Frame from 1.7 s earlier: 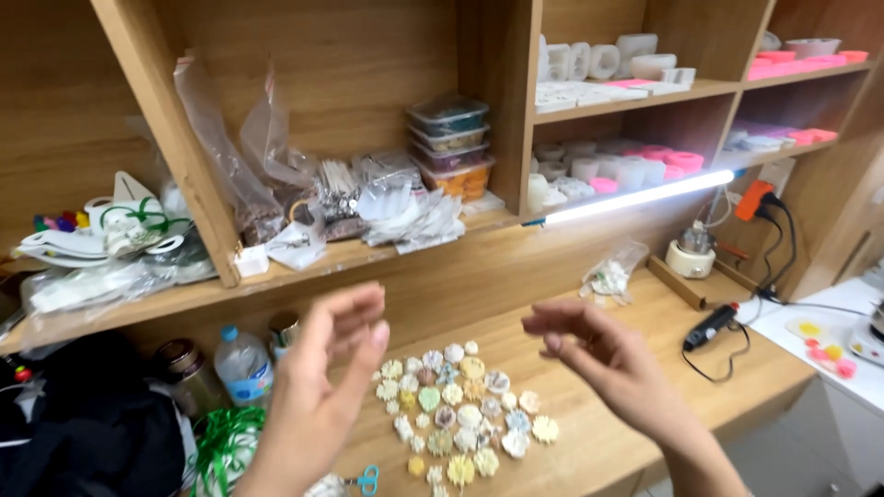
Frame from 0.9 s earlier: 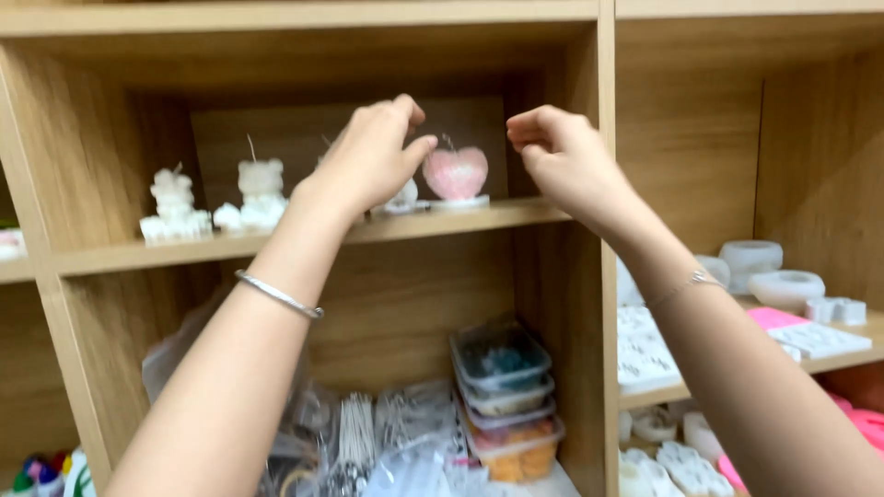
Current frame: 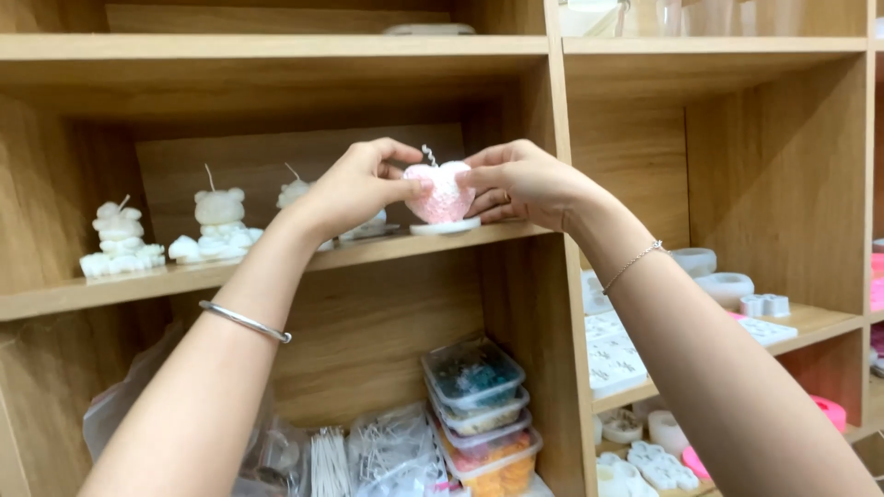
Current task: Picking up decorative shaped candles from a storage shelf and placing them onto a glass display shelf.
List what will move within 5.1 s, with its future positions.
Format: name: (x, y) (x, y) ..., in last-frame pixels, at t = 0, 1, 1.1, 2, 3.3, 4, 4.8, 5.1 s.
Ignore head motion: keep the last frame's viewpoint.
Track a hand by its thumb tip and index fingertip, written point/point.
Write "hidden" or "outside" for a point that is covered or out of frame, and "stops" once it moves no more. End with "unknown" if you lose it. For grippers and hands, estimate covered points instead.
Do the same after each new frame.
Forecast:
pink heart-shaped candle: (441, 195) outside outside hidden hidden hidden hidden hidden
left hand: (423, 187)/(418, 161) outside outside unknown
right hand: (461, 174)/(454, 181) outside outside unknown

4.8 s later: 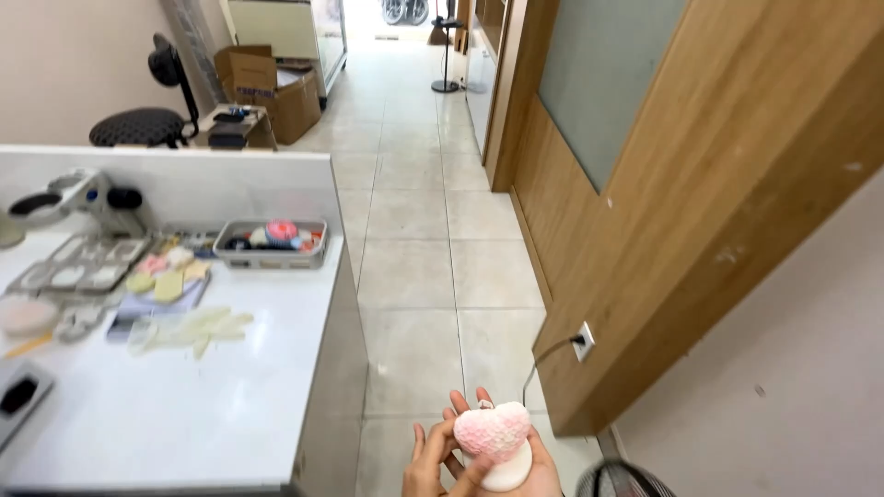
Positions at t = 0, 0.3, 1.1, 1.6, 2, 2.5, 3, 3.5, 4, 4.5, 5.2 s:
pink heart-shaped candle: (493, 439) (465, 321) (457, 154) (446, 99) (452, 77) (448, 52) (449, 25) (470, 8) outside outside outside
left hand: (485, 457)/(465, 421) (470, 335)/(450, 310) (458, 157)/(448, 153) (447, 98)/(440, 96) (452, 76)/(447, 75) (447, 51)/(444, 52) (449, 25)/(448, 25) (468, 14)/(469, 16) outside outside outside
right hand: (518, 417)/(478, 392) (491, 308)/(457, 291) (469, 146)/(449, 142) (457, 93)/(442, 90) (462, 73)/(449, 70) (467, 37)/(459, 38) (453, 20)/(454, 23) (468, 1)/(472, 4) outside outside outside

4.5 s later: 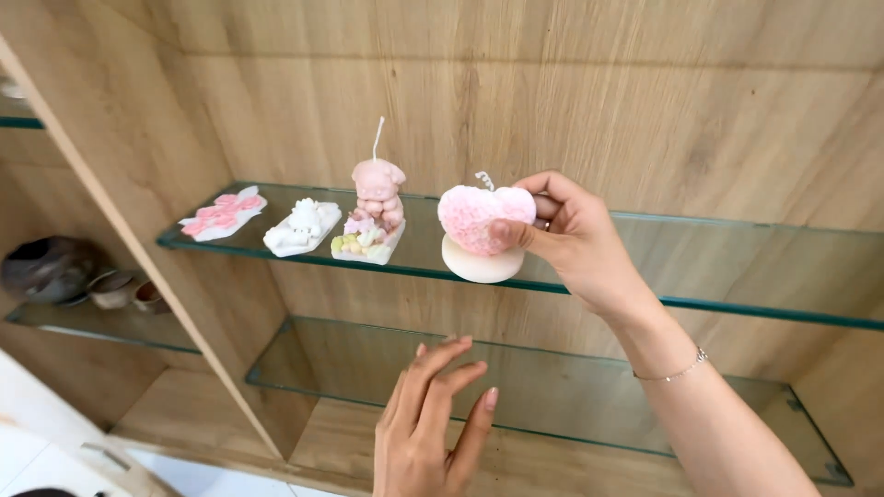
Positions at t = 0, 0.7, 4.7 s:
pink heart-shaped candle: (485, 226) (464, 219) hidden
left hand: (486, 394)/(475, 366) (476, 347)/(477, 303) outside
right hand: (501, 226)/(504, 199) (477, 218)/(489, 202) unknown

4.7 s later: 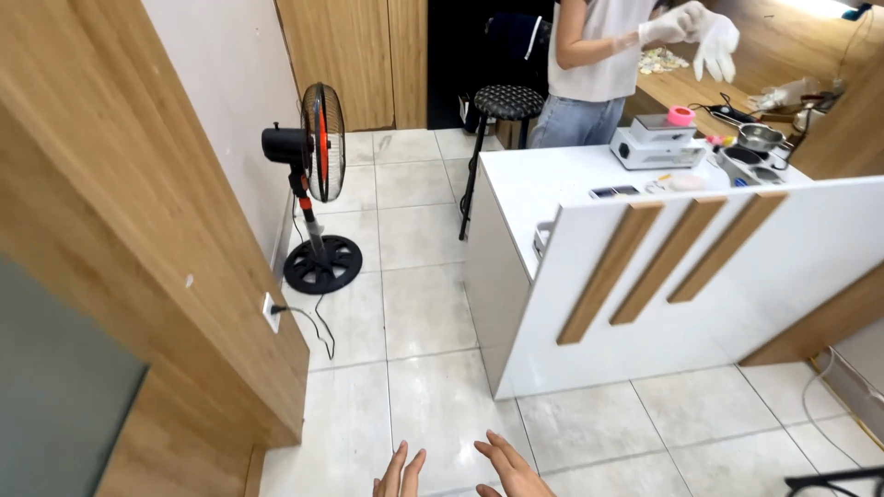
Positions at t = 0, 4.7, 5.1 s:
left hand: (425, 475)/(420, 454) (641, 10)/outside outside
right hand: (484, 484)/(481, 449) (660, 13)/(661, 11) outside

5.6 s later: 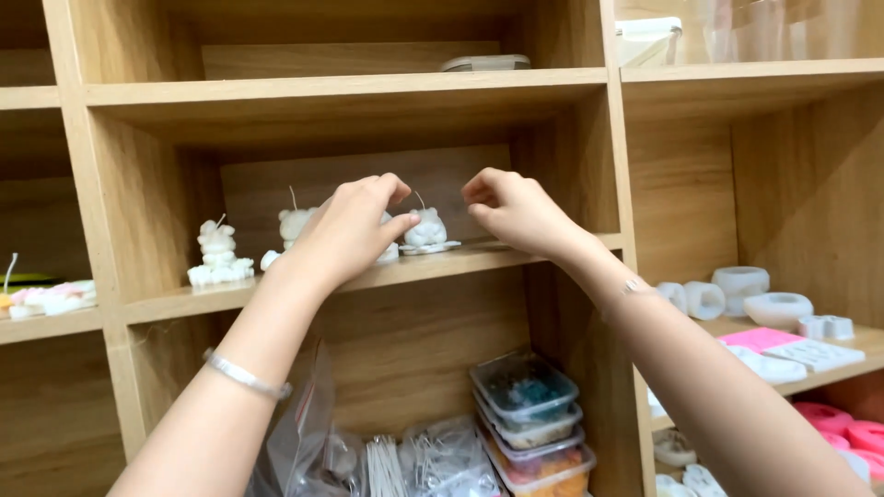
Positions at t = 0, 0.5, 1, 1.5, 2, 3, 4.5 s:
small white animal-shaped candle: (427, 232) (426, 235) (451, 229) (469, 208) outside outside hidden
left hand: (416, 218)/(403, 194) (427, 221)/(417, 186) (456, 221)/(441, 171) (466, 196)/(451, 130) outside outside unknown
right hand: (476, 203)/(469, 190) (460, 231)/(436, 206) (493, 216)/(462, 200) (585, 215)/(576, 186) outside outside unknown

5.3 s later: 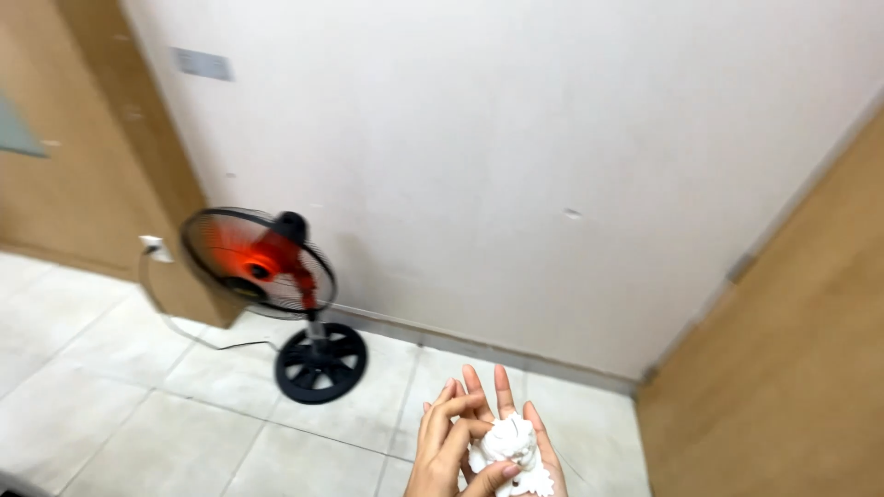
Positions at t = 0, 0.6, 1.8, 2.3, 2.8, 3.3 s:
small white animal-shaped candle: (510, 453) (369, 352) (46, 256) outside outside outside
left hand: (516, 469)/(492, 438) (373, 368)/(343, 352) (53, 259)/(28, 256) outside outside outside
right hand: (528, 399)/(491, 359) (369, 317)/(331, 300) (44, 231)/outside outside outside outside

